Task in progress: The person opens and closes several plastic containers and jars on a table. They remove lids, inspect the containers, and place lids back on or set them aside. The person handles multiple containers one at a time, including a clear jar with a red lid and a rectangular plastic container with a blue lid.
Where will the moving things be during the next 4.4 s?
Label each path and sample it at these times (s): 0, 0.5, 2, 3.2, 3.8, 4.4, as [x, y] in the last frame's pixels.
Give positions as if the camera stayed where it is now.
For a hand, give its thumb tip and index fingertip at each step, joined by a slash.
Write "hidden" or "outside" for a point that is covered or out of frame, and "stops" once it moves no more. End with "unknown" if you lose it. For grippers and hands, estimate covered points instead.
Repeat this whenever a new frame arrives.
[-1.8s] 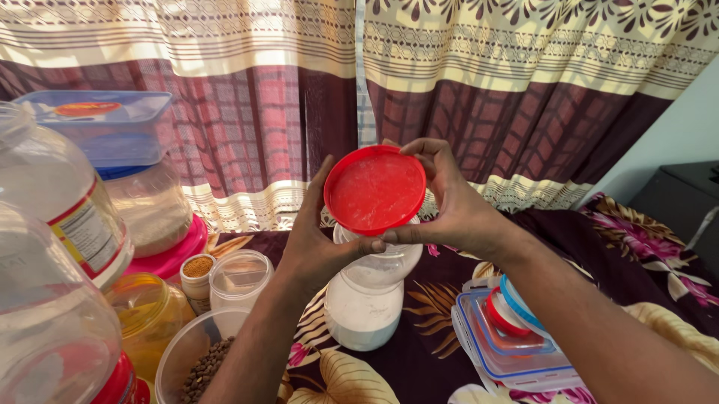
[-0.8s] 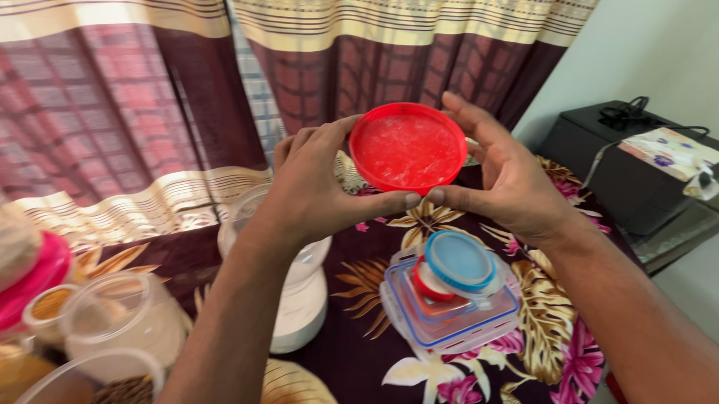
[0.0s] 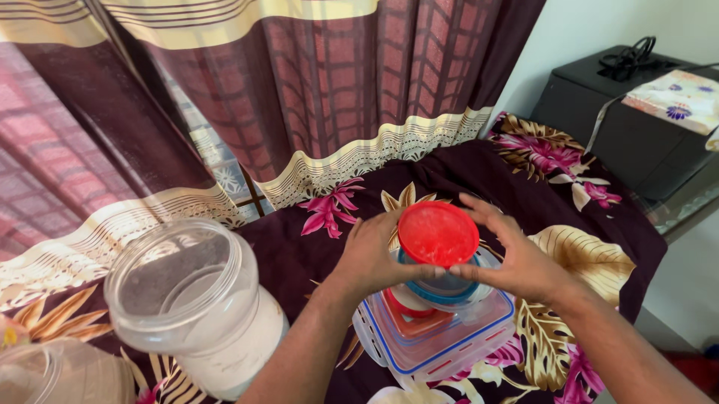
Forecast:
round red jar lid: [438, 233] [445, 259] [457, 252] stops
clear curved jar with white powder: [204, 312] [204, 312] [204, 312] [198, 193] [215, 191] [187, 200]
left hand: [436, 281]/[408, 213] [446, 297]/[427, 237] [211, 390]/[141, 368] [202, 215]/[154, 184] [214, 215]/[166, 184] [34, 219]/outside
right hand: [455, 275]/[465, 197] [460, 294]/[468, 224] [256, 365]/[268, 253] [206, 238]/[220, 166] [225, 242]/[236, 181] [168, 258]/[192, 252]

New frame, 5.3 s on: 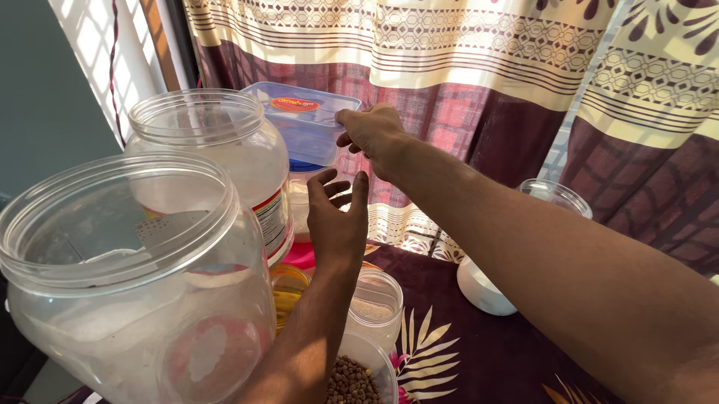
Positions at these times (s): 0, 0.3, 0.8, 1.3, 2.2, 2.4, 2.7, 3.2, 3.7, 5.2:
rectangular plastic container with blue lid and red sticker: [301, 119] [322, 117] [473, 166] [537, 318] [494, 389] [497, 390] [497, 385] [504, 388] stops
left hand: [365, 176]/[337, 173] [376, 191]/[353, 179] [409, 230]/[404, 215] [491, 287]/[485, 289] [481, 387]/[434, 348] [497, 377]/[453, 321] [511, 374]/[490, 327] [526, 390]/[480, 339] [528, 390]/[479, 335] [537, 384]/[477, 329]
right hand: [338, 118]/[343, 134] [371, 116]/[371, 136] [566, 193]/[546, 197] [627, 366]/[606, 349] outside [559, 371]/[569, 372] [551, 352]/[559, 365] [553, 352]/[563, 368] [550, 341]/[563, 360] [562, 368]/[579, 400]

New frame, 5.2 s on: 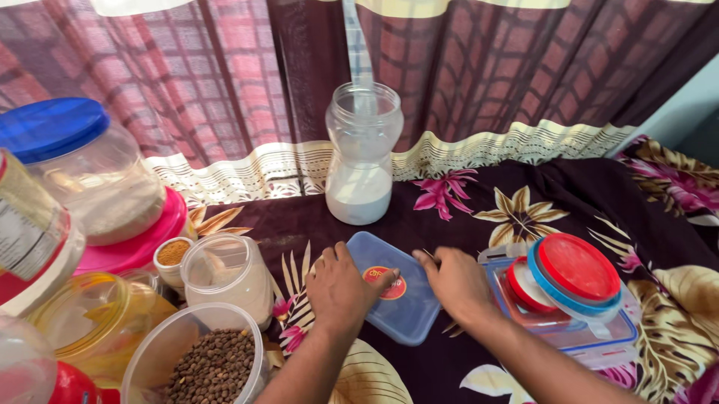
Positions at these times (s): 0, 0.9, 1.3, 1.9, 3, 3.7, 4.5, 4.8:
rectangular plastic container with blue lid and red sticker: [385, 286] [389, 300] [390, 302] [390, 300] [380, 283] stops
left hand: [397, 275]/[341, 252] [406, 285]/[365, 239] [405, 286]/[361, 251] [406, 286]/[362, 251] [410, 289]/[369, 246] [412, 292]/[371, 248] [415, 287]/[367, 249] [417, 285]/[367, 251]
right hand: [416, 252]/[436, 270] [375, 224]/[384, 233] [367, 219]/[379, 237] [372, 218]/[385, 232] [429, 266]/[432, 275] [398, 225]/[407, 236] [393, 216]/[406, 227] [394, 214]/[406, 226]

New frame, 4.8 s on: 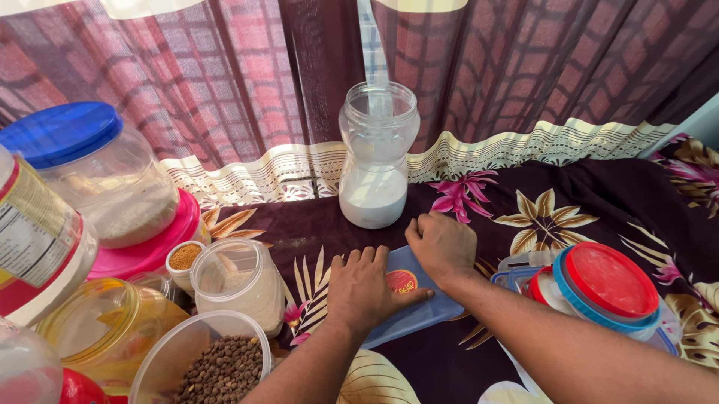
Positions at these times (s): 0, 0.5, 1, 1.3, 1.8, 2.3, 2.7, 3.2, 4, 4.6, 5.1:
left hand: [434, 301]/[381, 262] [430, 306]/[383, 256] [414, 302]/[360, 247] [410, 289]/[366, 250] [407, 297]/[371, 249] [393, 259]/[371, 252] [393, 261]/[370, 254] [395, 260]/[371, 257] [397, 262]/[357, 253] [395, 281]/[358, 258] [400, 284]/[359, 257]
right hand: [410, 222]/[423, 235] [406, 254]/[408, 252] [451, 299]/[462, 312] [422, 264]/[441, 275] [396, 230]/[408, 241] [391, 231]/[405, 240] [394, 231]/[405, 237] [386, 243]/[396, 250] [447, 278]/[451, 292] [410, 231]/[424, 244] [416, 234]/[431, 247]

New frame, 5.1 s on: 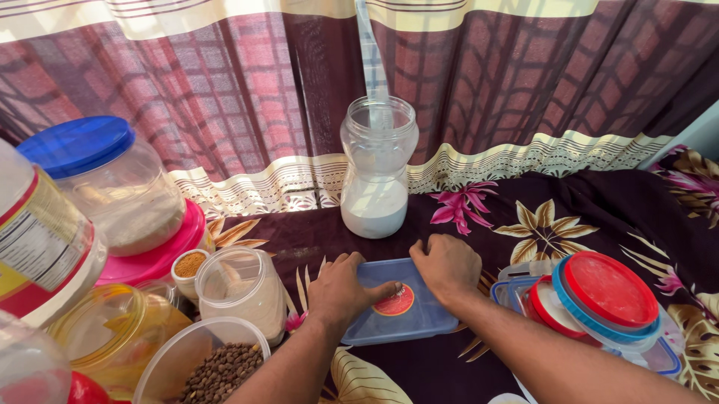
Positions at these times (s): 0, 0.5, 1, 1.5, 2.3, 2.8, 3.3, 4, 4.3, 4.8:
rectangular plastic container with blue lid and red sticker: [392, 301] [393, 300] [394, 299] [393, 298] [397, 312] [399, 312] stops
left hand: [401, 292]/[360, 266] [402, 292]/[361, 264] [403, 290]/[361, 267] [401, 289]/[361, 264] [392, 281]/[358, 261] [399, 281]/[370, 258] stops
right hand: [416, 243]/[431, 256] [398, 232]/[421, 253] [399, 231]/[417, 245] [403, 248]/[414, 253] [428, 286]/[438, 287] [391, 237]/[409, 255] [382, 232]/[408, 247] [386, 235]/[413, 246] [392, 233]/[423, 248] [402, 230]/[420, 246]

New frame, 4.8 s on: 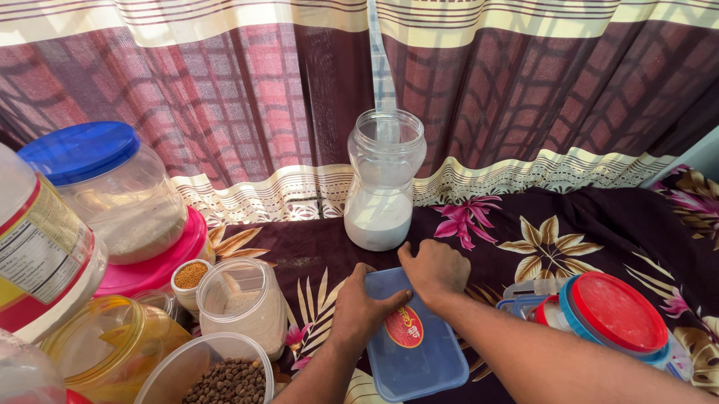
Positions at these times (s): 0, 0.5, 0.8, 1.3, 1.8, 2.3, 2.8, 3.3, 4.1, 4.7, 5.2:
rectangular plastic container with blue lid and red sticker: [407, 330] [406, 332] [406, 333] [405, 334] [407, 333] [412, 337] [414, 338] [419, 340] [419, 337] [417, 345] [428, 339]
left hand: [409, 298]/[375, 276] [411, 301]/[379, 281] [410, 301]/[376, 279] [411, 299]/[369, 275] [413, 303]/[370, 276] [415, 312]/[367, 272] [405, 321]/[388, 264] [406, 328]/[397, 277] [399, 307]/[392, 278] [393, 302]/[372, 290] [395, 291]/[385, 294]
right hand: [407, 245]/[425, 261] [388, 248]/[406, 265] [395, 243]/[406, 252] [391, 269]/[418, 267] [401, 288]/[418, 268] [399, 291]/[417, 275] [399, 264]/[412, 275] [403, 295]/[398, 292] [410, 286]/[409, 291] [423, 240]/[405, 281] [381, 272]/[401, 276]

